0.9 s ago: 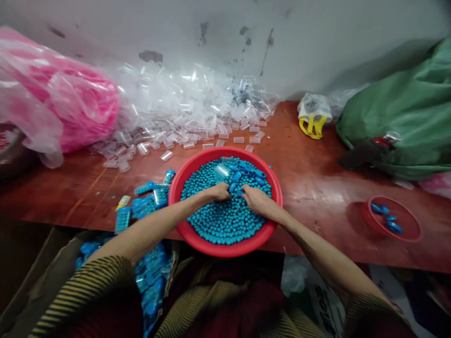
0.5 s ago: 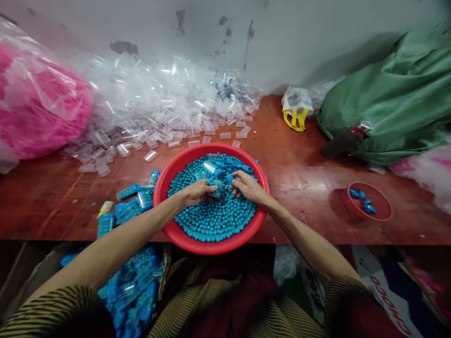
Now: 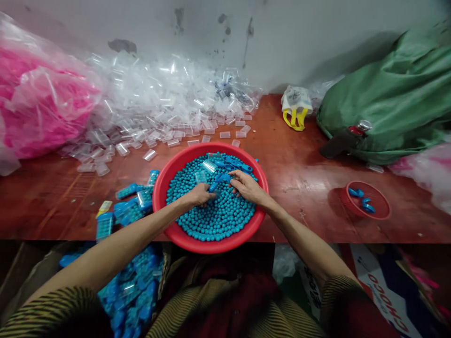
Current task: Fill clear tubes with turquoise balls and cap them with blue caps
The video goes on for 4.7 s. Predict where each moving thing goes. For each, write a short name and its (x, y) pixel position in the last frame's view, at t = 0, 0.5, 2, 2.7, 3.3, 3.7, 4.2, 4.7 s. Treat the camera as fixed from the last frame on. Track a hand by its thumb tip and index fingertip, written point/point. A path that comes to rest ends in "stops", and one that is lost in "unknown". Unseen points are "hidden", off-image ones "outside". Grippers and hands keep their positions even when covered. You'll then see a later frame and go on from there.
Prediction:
clear tube of turquoise balls: (213, 189) (221, 187) (217, 191) (216, 194) (142, 194) (143, 199) stops
blue cap: (225, 178) (230, 177) (226, 184) (217, 192) (148, 191) hidden hidden hidden
clear tube of turquoise balls: (201, 177) (201, 177) (201, 177) (201, 177) (201, 177) (201, 177) (207, 179) (222, 186)
left hand: (222, 197)/(215, 194) (227, 187)/(226, 184) (225, 196)/(221, 183) (225, 194)/(222, 191) (147, 194)/(145, 186) (190, 181)/(182, 181) (206, 186)/(205, 183) (229, 189)/(224, 190)
right hand: (230, 181)/(225, 176) (235, 180)/(228, 175) (224, 186)/(222, 177) (209, 218)/(213, 187) (228, 184)/(227, 187) (213, 178)/(221, 173) (224, 178)/(224, 175) (231, 184)/(231, 182)

